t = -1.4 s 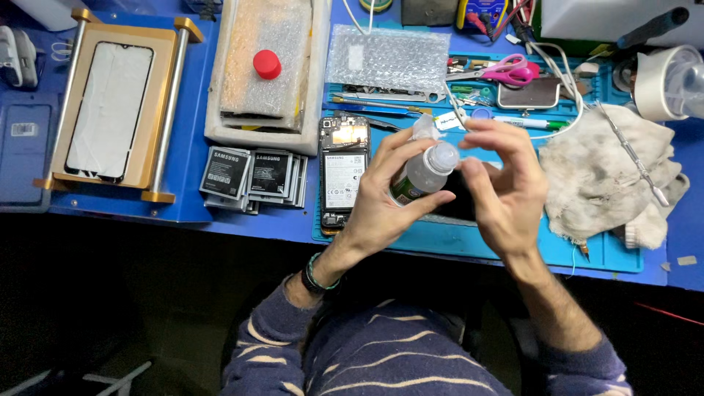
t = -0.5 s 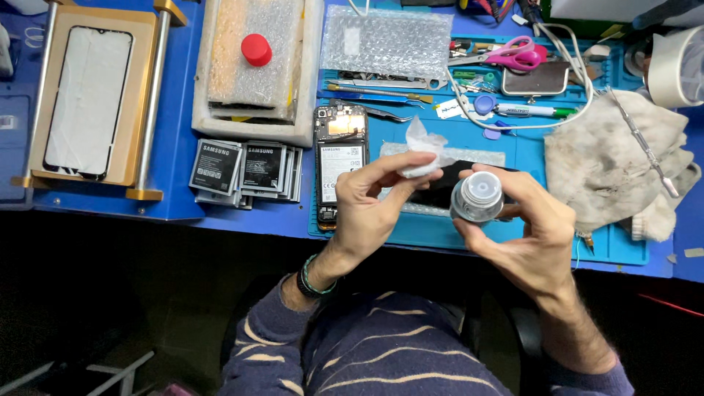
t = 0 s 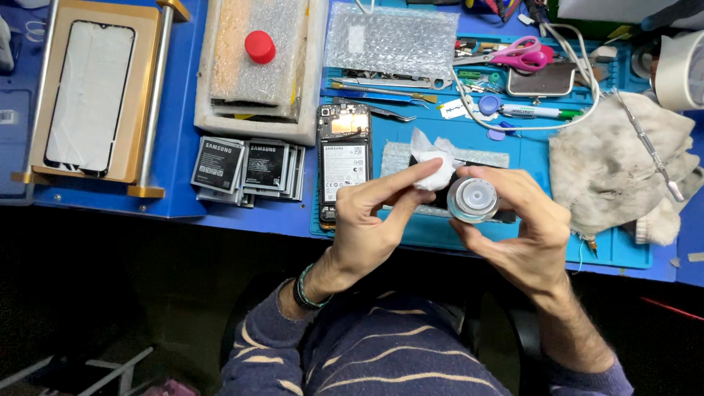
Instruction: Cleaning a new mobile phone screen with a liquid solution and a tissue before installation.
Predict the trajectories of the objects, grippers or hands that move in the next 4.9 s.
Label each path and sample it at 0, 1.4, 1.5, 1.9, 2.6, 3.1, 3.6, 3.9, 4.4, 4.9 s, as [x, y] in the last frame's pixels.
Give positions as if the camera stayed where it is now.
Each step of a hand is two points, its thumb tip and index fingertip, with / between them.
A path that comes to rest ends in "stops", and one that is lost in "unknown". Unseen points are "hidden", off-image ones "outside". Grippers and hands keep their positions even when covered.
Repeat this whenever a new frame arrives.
clear bottle with green label: [473, 199] [496, 180] [499, 176] [503, 164] [510, 160] [512, 158] [513, 158] [505, 161] [504, 166] [518, 158]
crumpled white tissue: [433, 163] [443, 172] [443, 169] [443, 175] stops
left hand: [435, 199]/[436, 173] [444, 185]/[443, 160] [445, 185]/[445, 160] [447, 189]/[448, 162] [453, 189]/[452, 164] [451, 190]/[451, 166] stops
right hand: [457, 213]/[474, 173] [478, 181]/[507, 152] [479, 176]/[499, 147] [492, 161]/[487, 144] [510, 144]/[480, 147] [509, 148]/[475, 152] [499, 147]/[475, 152] [482, 158]/[488, 149] [495, 156]/[488, 150] [510, 144]/[473, 157]

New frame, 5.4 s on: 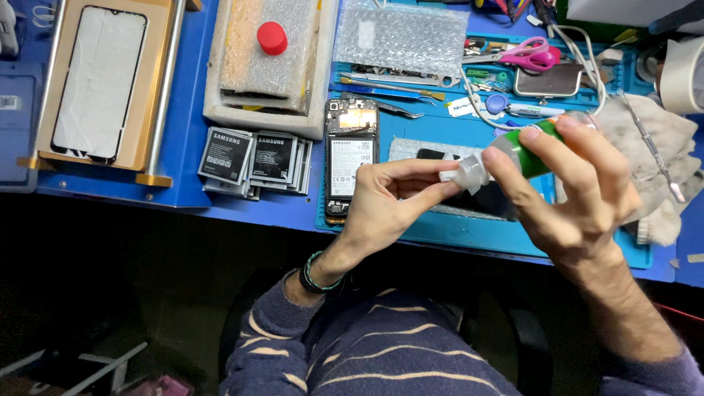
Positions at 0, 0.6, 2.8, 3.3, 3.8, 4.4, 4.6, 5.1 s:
clear bottle with green label: [528, 151] [539, 164] hidden hidden hidden hidden hidden hidden
crumpled white tissue: [458, 175] [462, 176] [441, 183] [444, 184] [441, 179] [455, 168] [474, 168] [502, 183]
left hand: [460, 194]/[462, 165] [445, 194]/[445, 169] [431, 205]/[435, 179] [439, 202]/[439, 174] [427, 186]/[425, 159] [446, 187]/[449, 151] [463, 188]/[470, 158] [440, 187]/[443, 116]
right hand: [502, 144]/[500, 143] [544, 160]/[598, 119] unknown

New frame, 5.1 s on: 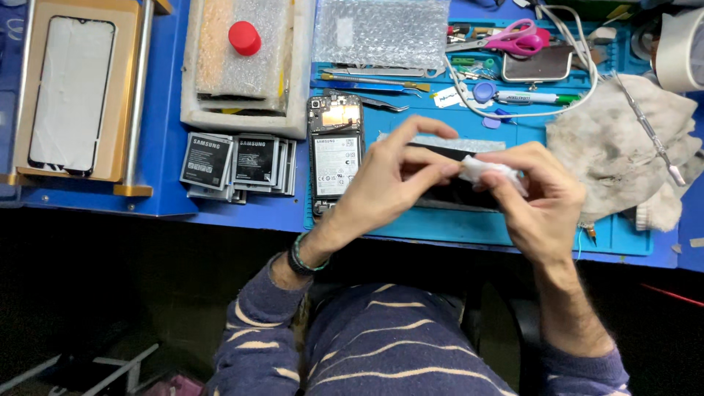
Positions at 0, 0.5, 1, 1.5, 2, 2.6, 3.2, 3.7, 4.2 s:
crumpled white tissue: [491, 174] [548, 175] [540, 171] [537, 172] [570, 171] [451, 154] [434, 137] [424, 163] [445, 130]
black phone screen panel: [456, 180] [459, 177] [453, 181] [470, 199] [444, 163] [450, 169] [447, 174] [439, 174] [445, 177]
left hand: [425, 182]/[422, 108] [419, 209]/[442, 131] [436, 216]/[463, 130] [497, 244]/[508, 152] [391, 125]/[431, 82] [403, 129]/[462, 101] [406, 124]/[468, 102] [412, 135]/[462, 128] [409, 134]/[462, 137]
right hand: [543, 156]/[536, 153] [544, 170]/[556, 165] [521, 186]/[518, 169] [558, 182]/[540, 165] [527, 167]/[552, 158] [451, 170]/[450, 160] [448, 179]/[429, 158] [454, 160]/[435, 147] [438, 178]/[425, 154]

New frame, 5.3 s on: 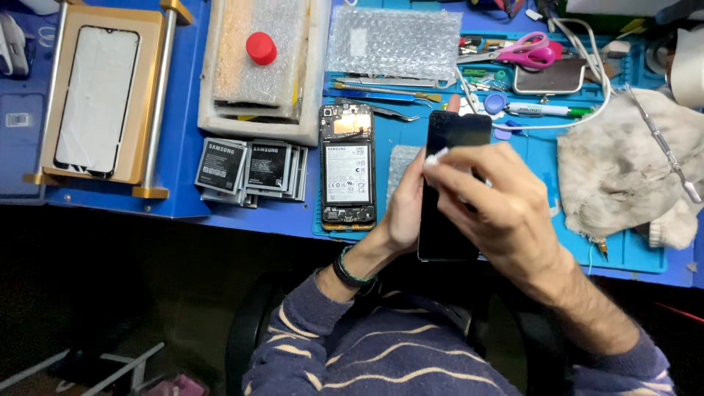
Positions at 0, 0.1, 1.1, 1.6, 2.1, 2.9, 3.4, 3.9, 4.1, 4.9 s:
crumpled white tissue: [436, 160] [442, 132] [438, 154] [456, 112] [441, 124] [435, 131] [434, 121] [429, 137] [434, 125] [430, 145]
left hand: [434, 140]/[480, 125] [430, 139]/[463, 106] [424, 139]/[451, 96] [431, 139]/[477, 113] [429, 141]/[489, 141] [429, 139]/[462, 110] [428, 139]/[461, 124] [425, 142]/[493, 163] [420, 136]/[449, 96] [422, 131]/[450, 90]
right hand: [449, 150]/[441, 135] [440, 168]/[435, 155] [453, 140]/[444, 129] [451, 137]/[441, 127] [454, 129]/[440, 121] [451, 151]/[440, 138] [443, 148]/[431, 133] [446, 150]/[431, 137] [441, 183]/[426, 164] [440, 176]/[430, 159]

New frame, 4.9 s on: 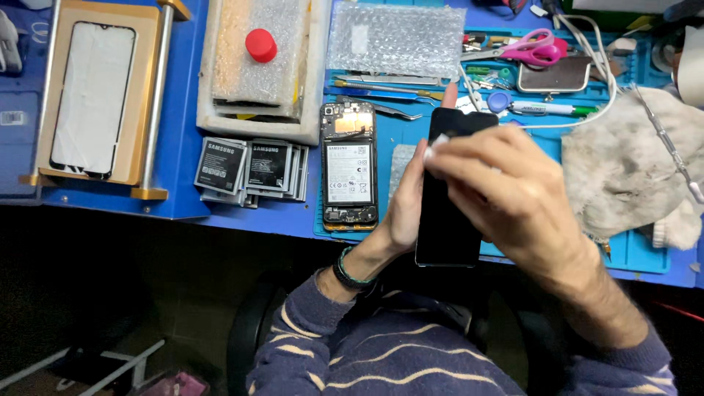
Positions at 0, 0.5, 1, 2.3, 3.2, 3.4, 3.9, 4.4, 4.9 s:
crumpled white tissue: [436, 148] [433, 158] [446, 139] [424, 185] [430, 174] [430, 176] [457, 138] [462, 129] [461, 109]
black phone screen panel: [454, 188] [453, 185] [457, 181] [445, 157] [439, 160] [439, 161] [441, 165] [440, 179] [442, 186]
left hand: [427, 133]/[455, 91] [413, 129]/[454, 88] [414, 128]/[458, 88] [381, 107]/[474, 84] [378, 127]/[474, 85] [381, 127]/[475, 84] [385, 138]/[494, 105] [401, 145]/[468, 125] [405, 151]/[481, 151]
right hand: [446, 180]/[435, 162] [451, 159]/[442, 146] [448, 174]/[438, 157] [446, 201]/[427, 184] [462, 172]/[441, 159] [461, 170]/[443, 154] [471, 162]/[451, 147] [476, 137]/[463, 127] [462, 141]/[448, 131]

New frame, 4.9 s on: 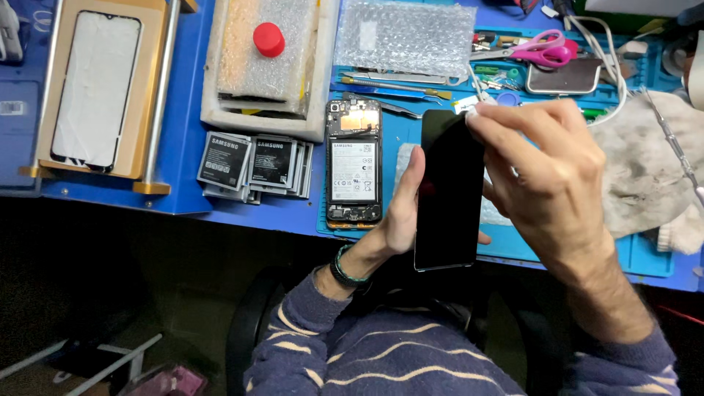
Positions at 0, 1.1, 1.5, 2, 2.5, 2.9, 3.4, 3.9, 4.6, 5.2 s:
crumpled white tissue: [473, 112] [472, 115] [477, 113] [486, 113] [479, 114] [473, 135] [475, 146] [460, 112] [462, 111] [455, 107]
left hand: [413, 153]/[489, 155] [419, 152]/[510, 180] [421, 152]/[509, 189] [417, 151]/[506, 197] [408, 148]/[496, 138] [408, 144]/[475, 112] [421, 150]/[489, 158] [422, 146]/[471, 97] [433, 151]/[467, 108] [425, 146]/[454, 99]
right hand: [473, 144]/[459, 133] [493, 126]/[480, 117] [495, 128]/[479, 120] [501, 127]/[479, 120] [496, 132]/[480, 120] [487, 171]/[469, 153] [474, 151]/[464, 133] [474, 142]/[456, 130] [490, 127]/[469, 117] [472, 133]/[465, 115]

